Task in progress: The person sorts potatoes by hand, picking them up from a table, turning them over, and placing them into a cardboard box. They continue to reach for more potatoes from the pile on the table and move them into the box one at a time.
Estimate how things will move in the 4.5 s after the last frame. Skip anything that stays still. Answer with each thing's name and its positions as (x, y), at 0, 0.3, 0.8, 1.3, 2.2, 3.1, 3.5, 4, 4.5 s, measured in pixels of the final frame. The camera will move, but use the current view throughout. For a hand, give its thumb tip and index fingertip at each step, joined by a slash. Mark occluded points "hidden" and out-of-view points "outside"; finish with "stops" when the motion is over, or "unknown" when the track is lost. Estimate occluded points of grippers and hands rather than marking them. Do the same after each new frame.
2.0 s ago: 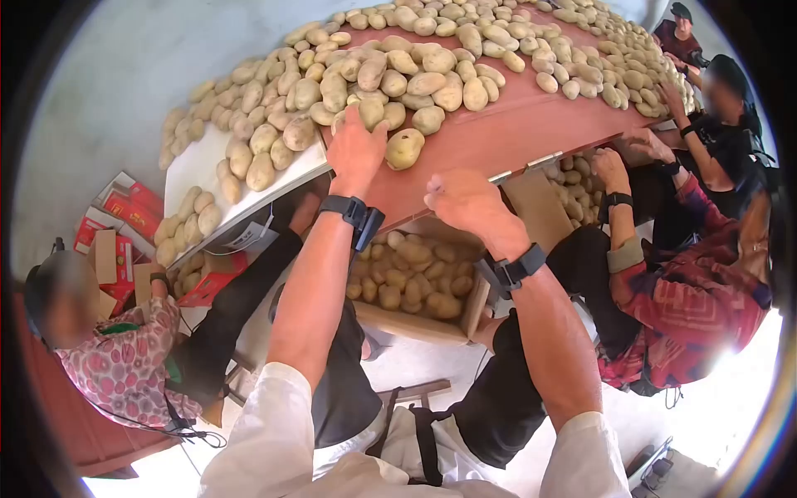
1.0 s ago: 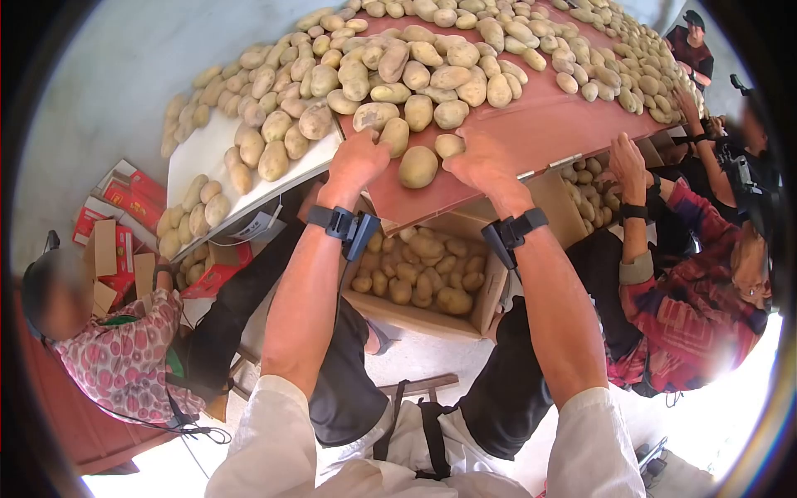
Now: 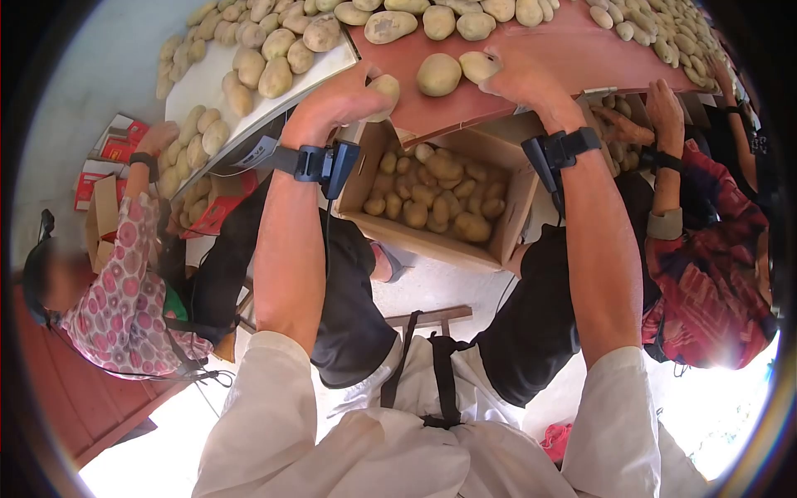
oval yellow potato: (384, 90) (378, 143) hidden hidden hidden hidden hidden hidden hidden
round potato: (438, 75) (438, 75) (445, 67) (427, 87) hidden hidden hidden hidden hidden
small pale potato: (478, 67) (477, 67) (475, 63) (474, 64) (474, 65) (482, 183) hidden hidden hidden
left hand: (384, 99)/(375, 79) (363, 109)/(358, 87) (450, 80)/(434, 50) (420, 102)/(414, 70) (370, 116)/(366, 102) (378, 111)/(372, 102) (392, 92)/(378, 87) (384, 43)/(361, 19) (396, 33)/(379, 9)
right hand: (485, 84)/(490, 58) (486, 83)/(490, 56) (482, 78)/(488, 57) (481, 75)/(490, 58) (472, 59)/(490, 55) (497, 127)/(498, 117) (489, 104)/(495, 99) (466, 68)/(471, 61) (468, 31)/(476, 11)

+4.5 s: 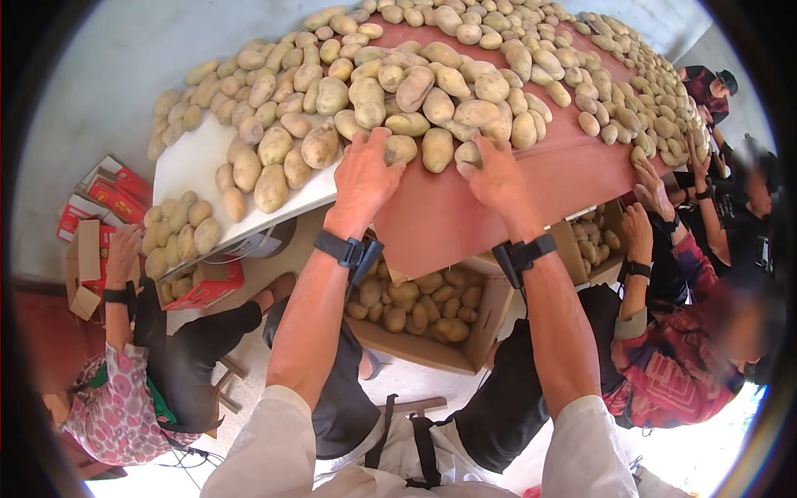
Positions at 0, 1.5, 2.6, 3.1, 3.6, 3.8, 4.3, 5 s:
mottled oval potato: (400, 149) (403, 183) (405, 184) (404, 181) (402, 179) (400, 187) (360, 232) hidden
round dusty potato: (470, 154) (485, 238) hidden hidden hidden hidden hidden hidden
oval pale potato: (437, 149) (437, 149) (441, 214) (459, 252) hidden hidden hidden hidden
left hand: (399, 166)/(384, 132) (406, 203)/(389, 175) (412, 206)/(391, 177) (413, 204)/(389, 175) (410, 201)/(388, 173) (400, 205)/(389, 176) (357, 226)/(346, 201) (392, 167)/(379, 139)
right hand: (467, 166)/(477, 139) (471, 230)/(472, 205) (442, 223)/(444, 190) (462, 265)/(459, 245) (488, 234)/(497, 233) (479, 223)/(486, 219) (477, 214)/(484, 214) (470, 212)/(471, 214)

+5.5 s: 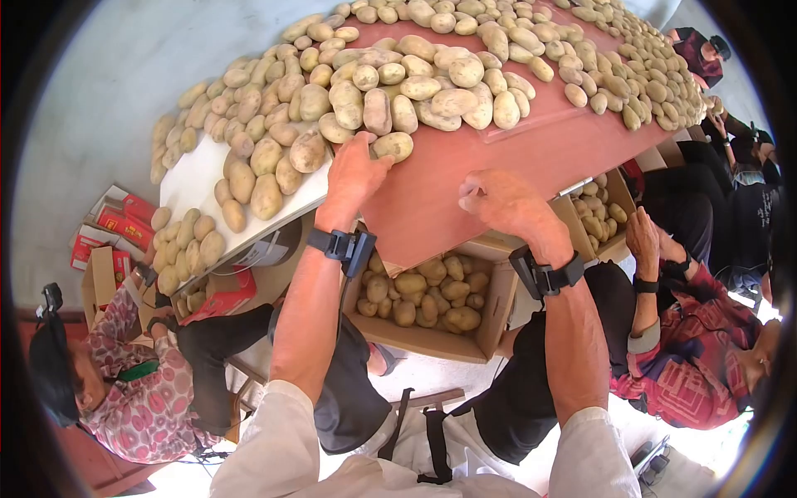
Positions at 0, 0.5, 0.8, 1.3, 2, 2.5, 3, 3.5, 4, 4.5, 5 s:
greenish yellow potato: (392, 147) (403, 159) (407, 161) (407, 161) (439, 168) (440, 201) (437, 202) (443, 205) (444, 216) (487, 266) hidden
pinkish brown potato: (377, 111) (377, 111) (381, 118) (383, 125) (408, 170) (415, 180) (378, 211) (360, 255) hidden hidden hidden
left hand: (389, 158)/(369, 138) (397, 160)/(374, 166) (392, 135)/(367, 135) (389, 134)/(371, 144) (412, 172)/(397, 151) (413, 197)/(408, 167) (380, 229)/(373, 194) (362, 236)/(354, 211) (361, 211)/(358, 202) (368, 217)/(360, 208) (368, 216)/(358, 213)
right hand: (468, 201)/(472, 197) (471, 205)/(476, 199) (464, 206)/(469, 199) (463, 203)/(464, 199) (443, 194)/(455, 155) (451, 214)/(440, 189) (445, 218)/(441, 191) (444, 224)/(440, 196) (440, 227)/(440, 201) (488, 251)/(484, 233) (512, 211)/(516, 207)

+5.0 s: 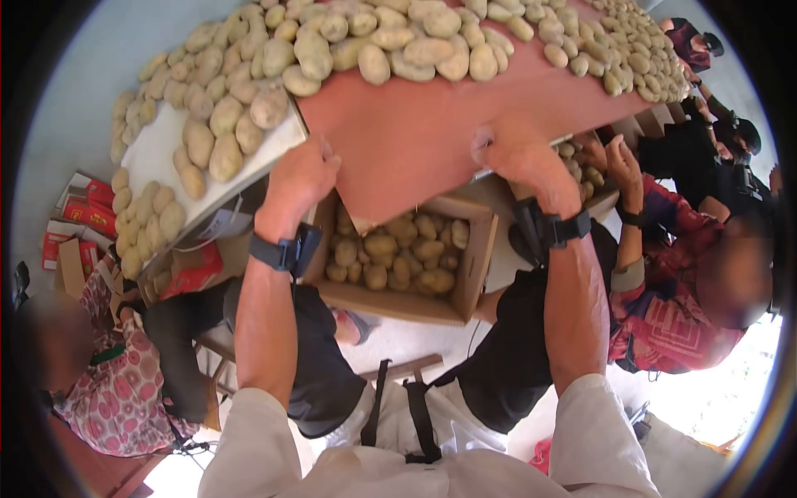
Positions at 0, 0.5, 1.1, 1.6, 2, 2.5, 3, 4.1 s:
oblong tan potato: (412, 68) (412, 68) (412, 68) (392, 81) (374, 92) (378, 127) (383, 127) (356, 146)
smooth pale potato: (428, 51) (428, 51) (428, 51) (424, 73) (420, 92) (415, 116) (421, 123) (418, 127)
blemished yellow potato: (453, 60) (453, 60) (453, 60) (456, 77) (459, 93) (452, 96) hidden hidden
long potato: (392, 37) (392, 37) (392, 37) (365, 57) (376, 74) (389, 97) (381, 100) (381, 100)
left hand: (334, 158)/(323, 158) (333, 159)/(319, 156) (337, 161)/(323, 156) (329, 147)/(314, 145) (349, 120)/(327, 79) (369, 148)/(361, 101) (380, 144)/(371, 109) (353, 163)/(335, 138)
right hand: (482, 148)/(486, 146) (455, 106)/(460, 96) (402, 26)/(417, 1) (358, 70)/(369, 45) (369, 108)/(374, 76) (408, 141)/(401, 98) (403, 136)/(426, 89) (386, 142)/(402, 126)

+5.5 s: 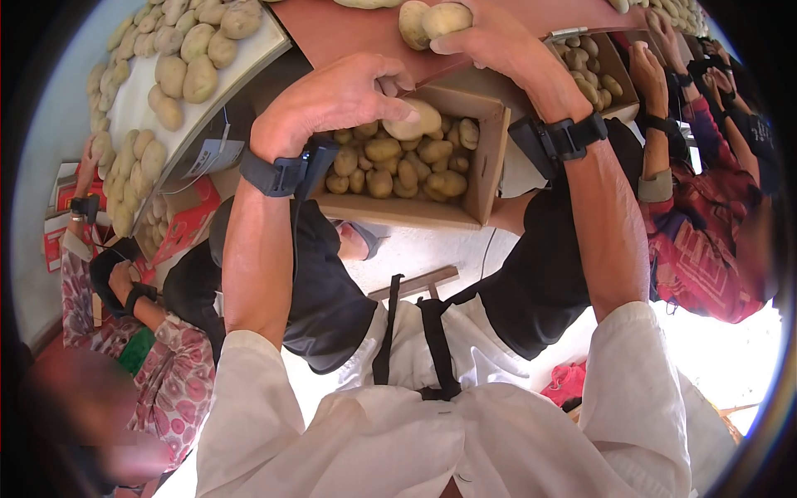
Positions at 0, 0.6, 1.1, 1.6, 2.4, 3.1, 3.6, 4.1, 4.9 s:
smooth pale potato: (447, 20) (448, 24) (433, 65) (470, 134) hidden hidden hidden hidden hidden
long potato: outside outside outside outside outside outside (344, 33) (375, 149) hidden
left hand: (409, 104)/(403, 86) (392, 49)/(386, 34) (402, 44)/(394, 10) (404, 45)/(396, 12) (422, 92)/(418, 83) (327, 24)/(326, 22) (305, 27)/(303, 24) (299, 33)/(289, 49) (348, 35)/(340, 33)
right hand: (439, 42)/(443, 15) (443, 50)/(443, 24) (441, 92)/(424, 60) (491, 121)/(478, 102) (481, 28)/(482, 35) outside (353, 47)/(349, 19) (384, 158)/(363, 132) (406, 114)/(400, 104)

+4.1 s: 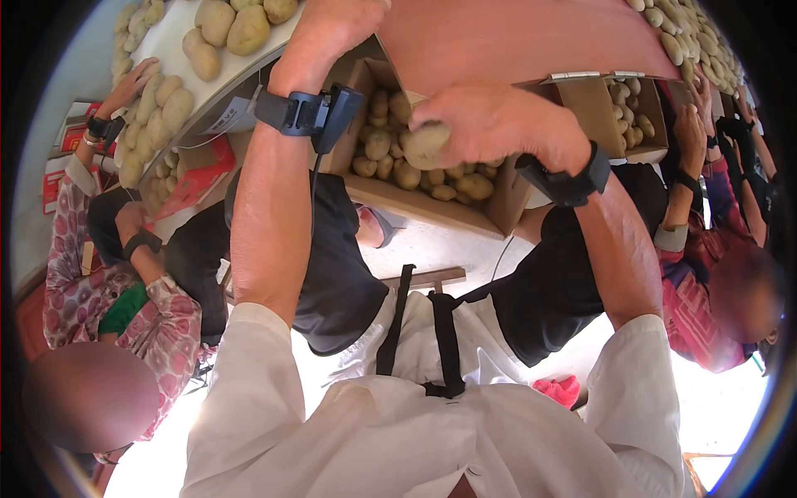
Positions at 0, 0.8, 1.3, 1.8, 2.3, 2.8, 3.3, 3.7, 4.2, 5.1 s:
large oval potato: outside outside outside outside outside outside outside outside (462, 15) (411, 12)
oval cream potato: hidden hidden hidden hidden outside outside (518, 12) stops
small oval potato: outside outside outside outside (566, 12) (533, 50) (532, 34) (548, 31) (555, 34) (563, 36)
left hand: (379, 6)/(363, 20) (429, 22)/(417, 18) (441, 33)/(423, 18) (447, 35)/(428, 18) (448, 38)/(426, 18) (456, 16)/outside (466, 19)/outside (458, 32)/outside (461, 56)/outside outside/(371, 9)
right hand: (443, 157)/(422, 125) (474, 119)/(466, 107) outside outside outside (483, 0)/outside (508, 56)/(530, 5) (538, 63)/(530, 7) (552, 61)/(539, 15) (559, 64)/(547, 20)

